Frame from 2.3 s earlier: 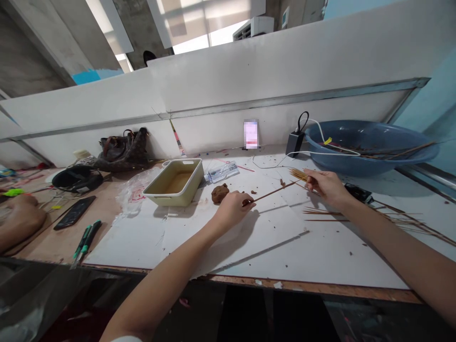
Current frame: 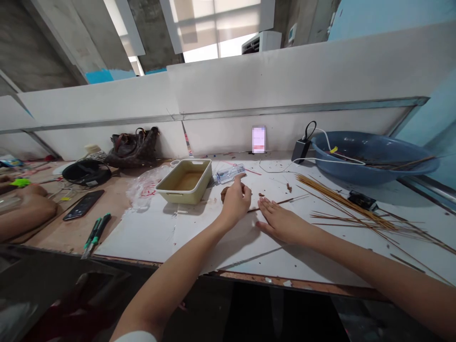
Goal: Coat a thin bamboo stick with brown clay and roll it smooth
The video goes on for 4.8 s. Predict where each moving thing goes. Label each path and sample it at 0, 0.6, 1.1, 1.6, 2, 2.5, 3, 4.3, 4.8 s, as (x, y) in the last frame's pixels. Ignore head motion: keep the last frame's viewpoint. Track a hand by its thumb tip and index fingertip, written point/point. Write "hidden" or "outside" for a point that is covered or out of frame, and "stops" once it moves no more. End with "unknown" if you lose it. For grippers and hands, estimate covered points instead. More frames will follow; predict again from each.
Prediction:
clay-coated bamboo stick: (274, 204) (270, 213) (270, 213) (270, 213) (270, 213) (272, 213) (272, 214) (273, 214) (276, 212)
left hand: (245, 189)/(246, 175) (244, 189)/(250, 179) (263, 197)/(263, 196) (272, 202)/(268, 207) (271, 203)/(268, 208) (262, 199)/(263, 200) (254, 196)/(258, 186) (254, 197)/(261, 197) (255, 199)/(261, 199)
right hand: (255, 223)/(255, 203) (263, 195)/(264, 194) (265, 201)/(266, 203) (272, 207)/(269, 208) (272, 204)/(271, 206) (271, 212)/(267, 213) (268, 215)/(264, 217) (270, 218)/(260, 220) (273, 225)/(260, 218)

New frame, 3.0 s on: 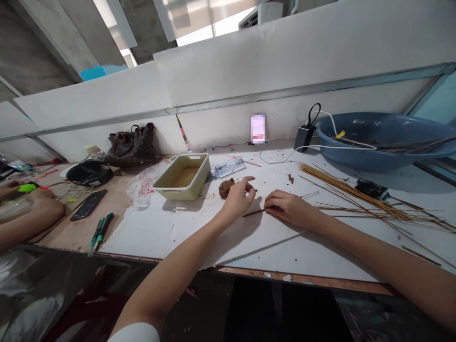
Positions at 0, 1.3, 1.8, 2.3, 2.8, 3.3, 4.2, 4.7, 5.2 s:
left hand: (252, 190)/(256, 180) (252, 191)/(259, 191) stops
right hand: (267, 209)/(263, 212) (269, 212)/(259, 215) (273, 219)/(259, 213) (270, 231)/(260, 209) (271, 232)/(261, 210) (262, 227)/(256, 202) (269, 239)/(261, 210) (257, 224)/(253, 200) (266, 235)/(259, 208)

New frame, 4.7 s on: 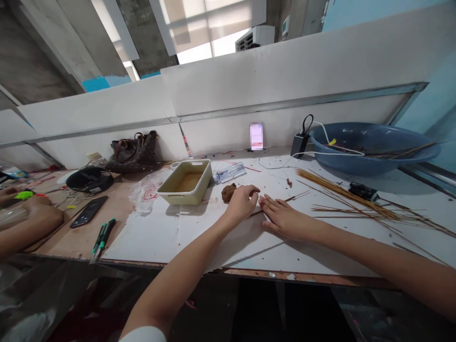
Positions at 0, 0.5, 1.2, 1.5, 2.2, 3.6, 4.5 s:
left hand: (255, 194)/(262, 194) (255, 194)/(261, 193) (247, 189)/(254, 188) (247, 189)/(254, 188) (243, 185)/(249, 184) stops
right hand: (261, 226)/(256, 204) (270, 237)/(262, 211) (267, 236)/(260, 208) (266, 238)/(260, 209) (268, 245)/(261, 214) (267, 246)/(262, 214) (254, 223)/(255, 201)

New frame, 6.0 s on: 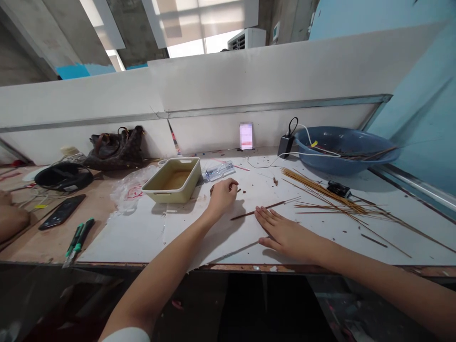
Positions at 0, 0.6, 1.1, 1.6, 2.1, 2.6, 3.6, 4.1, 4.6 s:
clay-coated bamboo stick: (262, 209) (257, 204) (269, 219) (264, 212) (261, 208) (267, 218) (260, 206) (260, 207) (264, 193)
right hand: (258, 243)/(253, 215) (239, 228)/(240, 203) (255, 256)/(253, 221) (248, 241)/(247, 211) (243, 227)/(242, 203) (256, 259)/(251, 223) (241, 223)/(239, 200) (284, 198)/(284, 196) (292, 184)/(291, 186)

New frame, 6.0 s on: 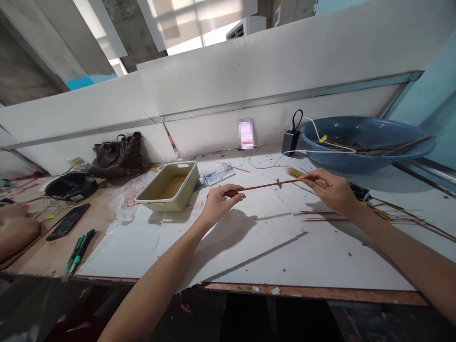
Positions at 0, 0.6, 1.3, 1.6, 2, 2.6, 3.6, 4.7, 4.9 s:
clay-coated bamboo stick: (268, 185) (263, 198) (256, 203) stops
left hand: (244, 194)/(243, 190) (240, 203)/(243, 198) (259, 222)/(255, 199) (260, 226)/(255, 204) (257, 225)/(250, 205) (252, 217)/(246, 201) (256, 221)/(246, 204) (256, 222)/(244, 208) (255, 221)/(243, 207)
right hand: (303, 181)/(301, 180) (292, 193)/(291, 195) (252, 221)/(251, 200) (252, 224)/(252, 203) (254, 225)/(252, 203) (253, 220)/(252, 200) (256, 222)/(252, 203) stops

